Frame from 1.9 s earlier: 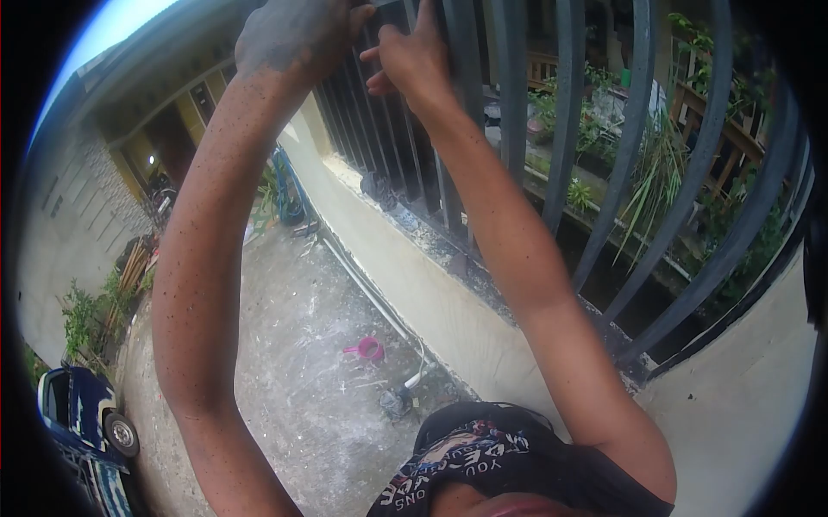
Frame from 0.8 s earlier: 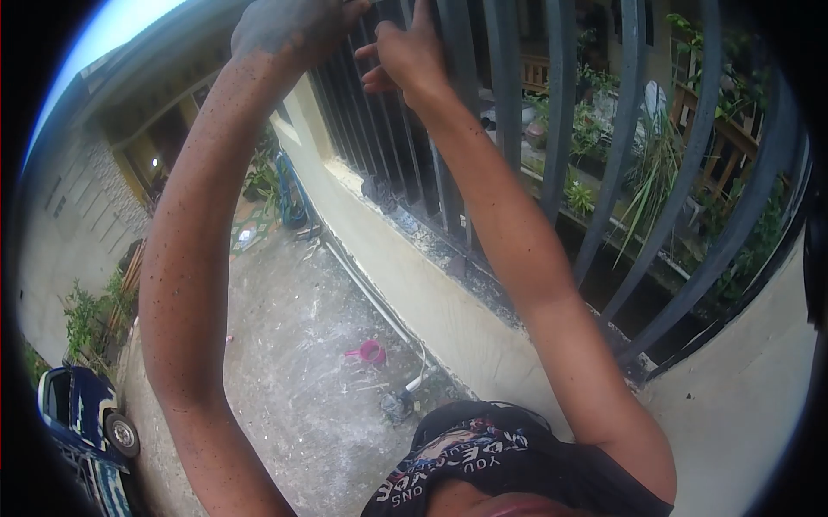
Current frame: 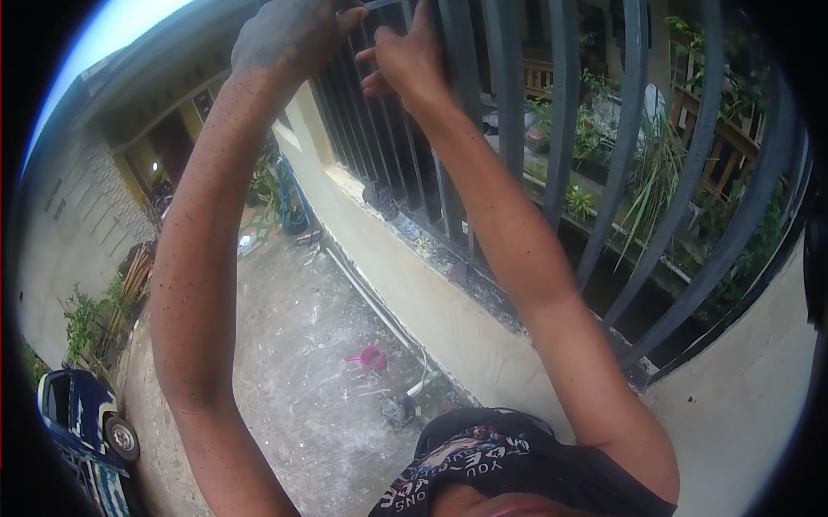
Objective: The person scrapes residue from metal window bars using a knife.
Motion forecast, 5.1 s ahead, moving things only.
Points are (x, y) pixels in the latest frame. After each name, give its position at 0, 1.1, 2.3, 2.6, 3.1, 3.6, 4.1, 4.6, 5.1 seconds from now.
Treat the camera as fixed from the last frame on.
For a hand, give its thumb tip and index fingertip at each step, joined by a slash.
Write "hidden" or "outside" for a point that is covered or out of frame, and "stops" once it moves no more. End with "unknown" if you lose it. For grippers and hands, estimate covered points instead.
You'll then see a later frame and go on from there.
steel kitchen knife: (373, 5) hidden hidden hidden hidden hidden outside (307, 483) (298, 398)
left hand: (361, 12)/(350, 11) outside outside unknown
right hand: (383, 31)/outside outside outside unknown

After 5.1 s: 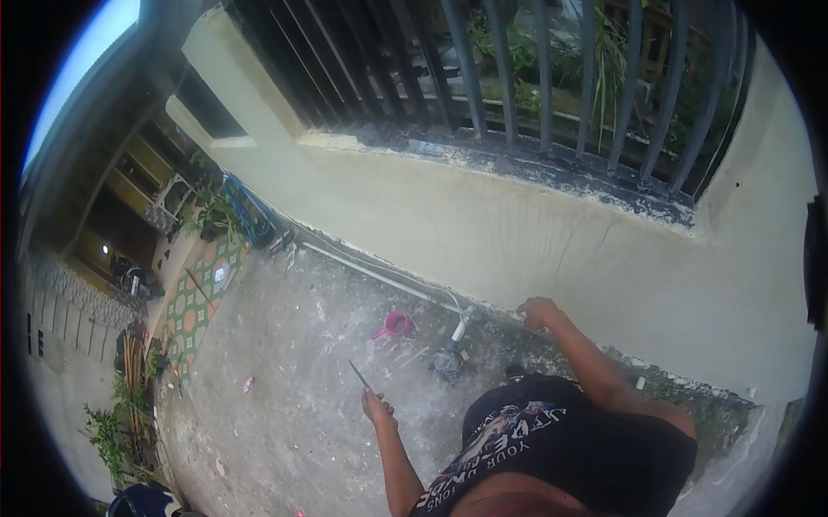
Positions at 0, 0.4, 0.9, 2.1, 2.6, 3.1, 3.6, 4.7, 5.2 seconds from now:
steel kitchen knife: (366, 385) (433, 302) (412, 253) (413, 179) (381, 22) outside outside hidden hidden
left hand: (366, 389)/(368, 388) (433, 315)/(424, 301) (416, 275)/(405, 263) (407, 197)/(404, 179) (367, 56)/(377, 20) outside outside outside outside
right hand: (530, 327)/(524, 306) (538, 305)/(540, 288) (482, 259)/(476, 241) (408, 191)/(411, 186) (431, 3)/outside outside outside outside outside

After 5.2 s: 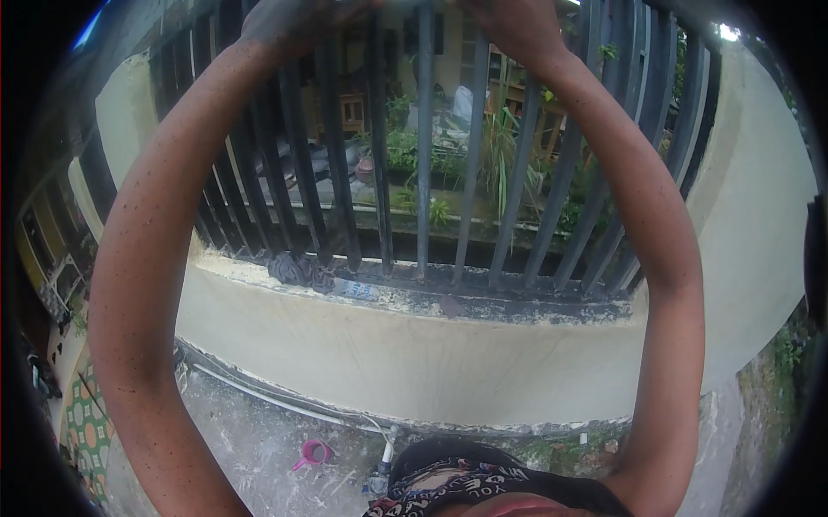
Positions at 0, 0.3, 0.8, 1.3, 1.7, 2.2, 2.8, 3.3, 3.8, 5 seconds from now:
left hand: (377, 0)/outside outside outside outside outside outside outside outside outside outside
right hand: outside outside outside outside outside outside outside outside outside (455, 8)/(457, 10)

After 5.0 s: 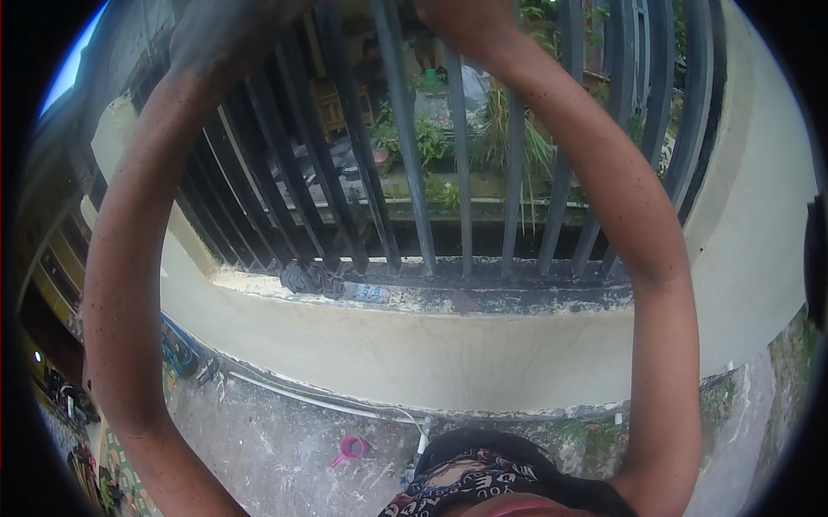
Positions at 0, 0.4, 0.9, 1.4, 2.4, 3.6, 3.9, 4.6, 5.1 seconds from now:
steel kitchen knife: hidden hidden hidden hidden (349, 28) (381, 40) (387, 50) (385, 69) (395, 73)
left hand: outside outside outside (327, 10)/(320, 6) (323, 47)/(335, 24) (366, 51)/(374, 27) (365, 64)/(378, 36) (364, 88)/(393, 54) (376, 94)/(400, 57)
right hand: outside outside outside/(418, 2) (417, 12)/(421, 15) (417, 7)/(416, 10) (355, 117)/(414, 60) (354, 130)/(410, 67) (414, 89)/(400, 81) (400, 108)/(408, 80)

